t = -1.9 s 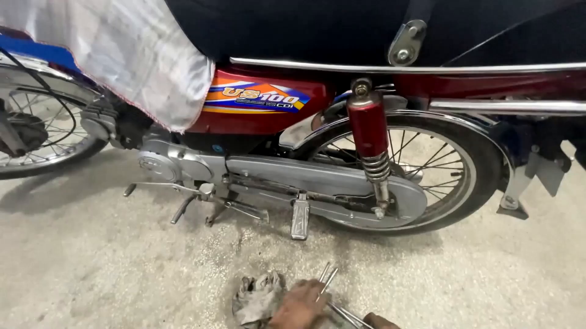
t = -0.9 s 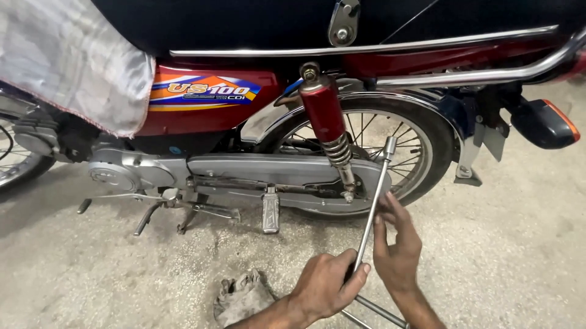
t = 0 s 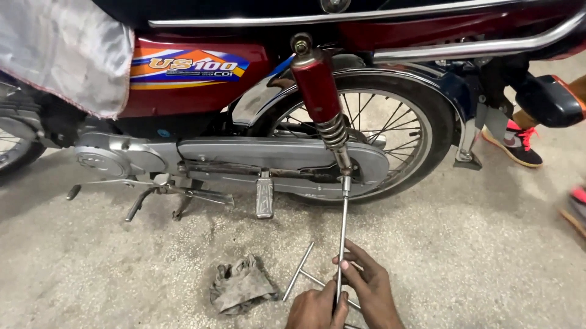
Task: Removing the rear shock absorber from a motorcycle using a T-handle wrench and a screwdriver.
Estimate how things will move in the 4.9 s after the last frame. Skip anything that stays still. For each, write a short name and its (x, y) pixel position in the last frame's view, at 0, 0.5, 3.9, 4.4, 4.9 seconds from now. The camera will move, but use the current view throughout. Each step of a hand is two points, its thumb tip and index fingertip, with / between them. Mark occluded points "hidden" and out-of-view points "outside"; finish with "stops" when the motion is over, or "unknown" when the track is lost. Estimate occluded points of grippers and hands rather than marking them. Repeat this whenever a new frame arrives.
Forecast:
long T-handle socket wrench: (342, 245) (350, 250) hidden (397, 211) (356, 227)
left hand: (345, 296)/(339, 284) (363, 326)/(346, 292) unknown

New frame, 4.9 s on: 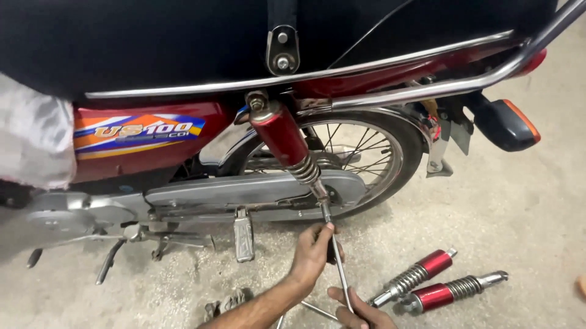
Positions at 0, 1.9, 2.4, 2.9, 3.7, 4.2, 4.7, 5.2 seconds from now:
long T-handle socket wrench: (339, 263) hidden (343, 271) (342, 273) (346, 271) (346, 281) stops

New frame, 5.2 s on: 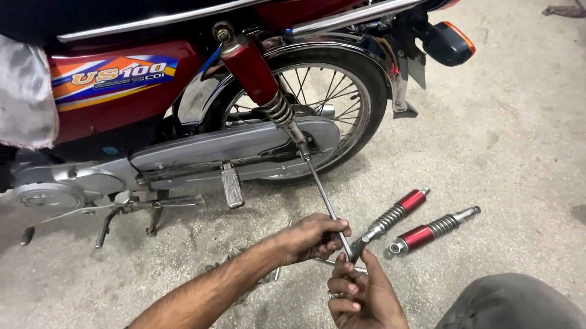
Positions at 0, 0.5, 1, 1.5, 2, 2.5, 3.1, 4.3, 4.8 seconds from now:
right hand: (360, 247)/(344, 261) (356, 247)/(347, 256) (338, 266)/(346, 256) (363, 256)/(333, 262) (344, 280)/(357, 279) (340, 267)/(339, 255) (340, 265)/(351, 247) (353, 271)/(346, 276) (342, 263)/(351, 251)

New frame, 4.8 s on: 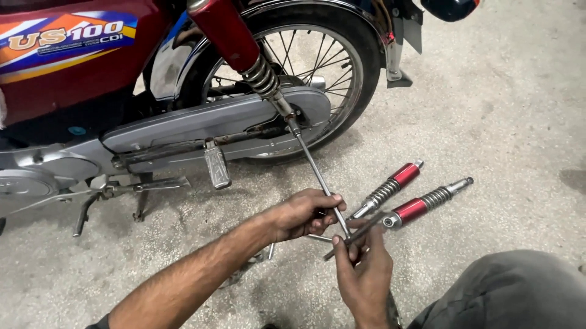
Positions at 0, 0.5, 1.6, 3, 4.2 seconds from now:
right hand: (337, 239)/(347, 226) (358, 231)/(329, 254) (348, 242)/(351, 236) (340, 243)/(352, 233) (359, 237)/(324, 266)

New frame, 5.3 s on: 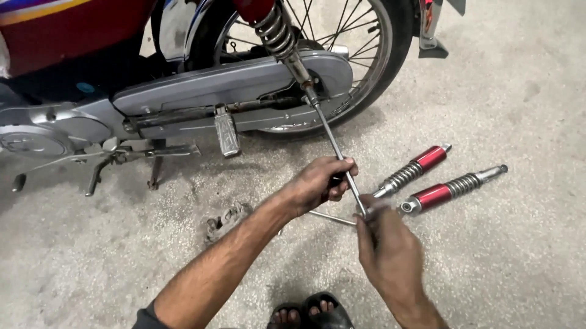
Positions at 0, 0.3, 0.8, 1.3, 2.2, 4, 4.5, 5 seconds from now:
long T-handle socket wrench: (337, 151) (337, 151) (338, 158) (335, 160) (345, 170) (346, 171) (346, 172) (343, 153)
left hand: (350, 160)/(355, 171) (348, 156)/(351, 163) (312, 90)/(316, 93) (308, 88)/(314, 87) (309, 99)/(310, 97) (300, 117)/(302, 116) (302, 114)/(302, 114) (307, 100)/(308, 95)
right hand: (357, 218)/(360, 199) (383, 225)/(356, 227) (341, 196)/(349, 173) (346, 207)/(351, 185) (366, 217)/(365, 195) unknown

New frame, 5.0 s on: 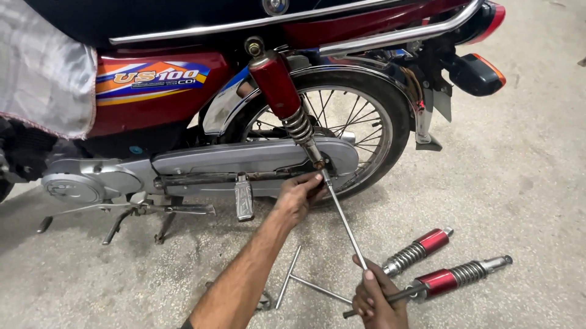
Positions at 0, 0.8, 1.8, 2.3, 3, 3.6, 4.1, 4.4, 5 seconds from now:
long T-handle socket wrench: (348, 230) (343, 238) (340, 232) (340, 235) (337, 231) (361, 243) (350, 250) (351, 246) (361, 221)
left hand: (319, 179)/(319, 175) (344, 224)/(351, 228) (342, 220)/(347, 223) (341, 218)/(345, 220) (336, 212)/(343, 214) (352, 220)/(355, 225) (324, 167)/(318, 169) (317, 168)/(322, 167) (322, 164)/(322, 168)
right hand: (367, 275)/(355, 259) (376, 267)/(342, 269) (358, 307)/(378, 291) (369, 260)/(343, 256) (362, 259)/(335, 256) (393, 276)/(360, 277) (368, 290)/(344, 292) (369, 285)/(346, 288) (374, 252)/(352, 255)

